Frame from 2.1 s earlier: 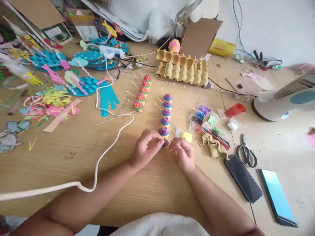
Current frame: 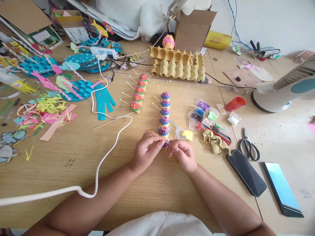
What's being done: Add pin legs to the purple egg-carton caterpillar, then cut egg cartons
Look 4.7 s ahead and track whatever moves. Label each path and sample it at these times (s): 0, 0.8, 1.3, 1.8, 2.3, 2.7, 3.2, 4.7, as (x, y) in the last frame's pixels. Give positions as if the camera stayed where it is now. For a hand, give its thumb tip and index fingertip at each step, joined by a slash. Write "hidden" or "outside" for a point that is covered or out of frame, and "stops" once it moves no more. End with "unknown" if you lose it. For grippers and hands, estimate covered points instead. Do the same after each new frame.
yellow-tipped toothpick pin: (166, 141) (166, 141) (167, 140) (164, 143) (156, 130) (151, 122) (156, 117) (156, 117)
left hand: (163, 142)/(166, 142) (162, 142)/(165, 143) (157, 138)/(165, 140) (165, 144)/(165, 146) (151, 129)/(151, 129) (150, 120)/(146, 120) (154, 116)/(152, 116) (156, 116)/(155, 116)
right hand: (173, 146)/(171, 156) (173, 146)/(171, 154) (175, 143)/(174, 152) (171, 147)/(171, 154) (172, 136)/(174, 136) (174, 124)/(176, 127) (166, 123)/(167, 125) (171, 119)/(171, 119)

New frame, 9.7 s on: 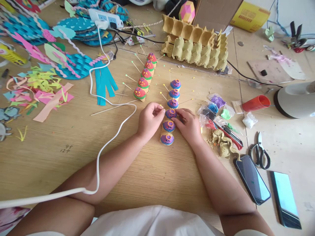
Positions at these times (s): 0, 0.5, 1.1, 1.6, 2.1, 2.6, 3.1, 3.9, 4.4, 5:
left hand: (164, 110)/(162, 110) (164, 110)/(164, 107) (163, 110)/(161, 110) (162, 109)/(160, 109) (163, 109)/(160, 109) (162, 111)/(161, 106) (157, 111)/(156, 101) (172, 122)/(172, 114) (179, 129)/(179, 127) (178, 130)/(179, 130)
right hand: (172, 118)/(172, 111) (172, 118)/(172, 111) (172, 118)/(172, 111) (173, 118)/(172, 111) (172, 118)/(172, 112) (173, 117)/(172, 111) (182, 113)/(175, 108) (186, 110)/(184, 114) (179, 127)/(180, 134) (184, 128)/(182, 133)

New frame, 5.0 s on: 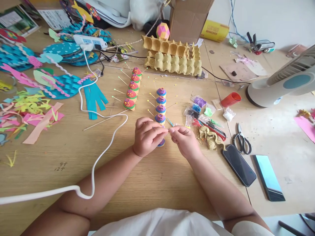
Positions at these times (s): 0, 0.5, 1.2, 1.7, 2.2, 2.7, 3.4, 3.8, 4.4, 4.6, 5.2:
yellow-tipped toothpick pin: hidden hidden hidden hidden hidden (186, 116) (170, 129) stops
left hand: (166, 131)/(166, 131) (157, 121)/(159, 121) (157, 121)/(159, 121) (157, 121)/(159, 121) (157, 121)/(159, 121) (157, 122)/(160, 122) (163, 126)/(163, 125) (166, 129)/(168, 128) stops
right hand: (170, 128)/(170, 133) (193, 116)/(193, 113) (231, 98)/(230, 98) (235, 93)/(239, 90) unknown

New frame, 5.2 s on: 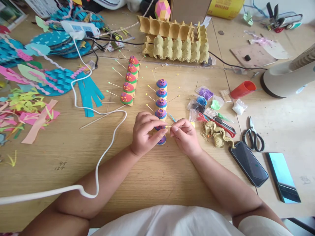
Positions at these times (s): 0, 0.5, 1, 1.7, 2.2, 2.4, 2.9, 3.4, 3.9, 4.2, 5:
yellow-tipped toothpick pin: (172, 127) (169, 129) (168, 129) (168, 129) (168, 130) (168, 128) (167, 130) (183, 118) (183, 118) (182, 118) (180, 118)
left hand: (167, 128)/(167, 125) (163, 127)/(164, 128) (163, 126)/(164, 129) (164, 125)/(165, 125) (165, 126)/(165, 129) (163, 126)/(167, 128) (164, 126)/(166, 128) (162, 124)/(161, 117) (164, 126)/(163, 122) (159, 122)/(158, 117) (167, 129)/(168, 118)
right hand: (173, 127)/(175, 130) (169, 130)/(171, 135) (168, 131)/(170, 136) (168, 131)/(170, 136) (166, 132)/(167, 133) (167, 130)/(169, 133) (166, 131)/(168, 134) (182, 117)/(184, 119) (182, 117)/(184, 119) (181, 117)/(183, 120) (178, 117)/(179, 119)

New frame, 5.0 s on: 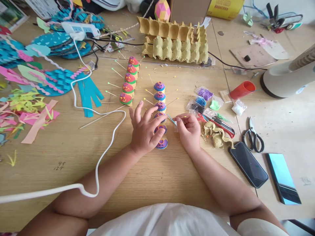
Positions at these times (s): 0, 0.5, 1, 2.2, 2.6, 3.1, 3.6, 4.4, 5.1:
left hand: (165, 129)/(167, 118) (150, 115)/(135, 104) (161, 120)/(145, 101) (161, 122)/(154, 107) stops
right hand: (177, 117)/(178, 119) (177, 117)/(178, 119) (177, 118)/(177, 119) (173, 116)/(172, 118) stops

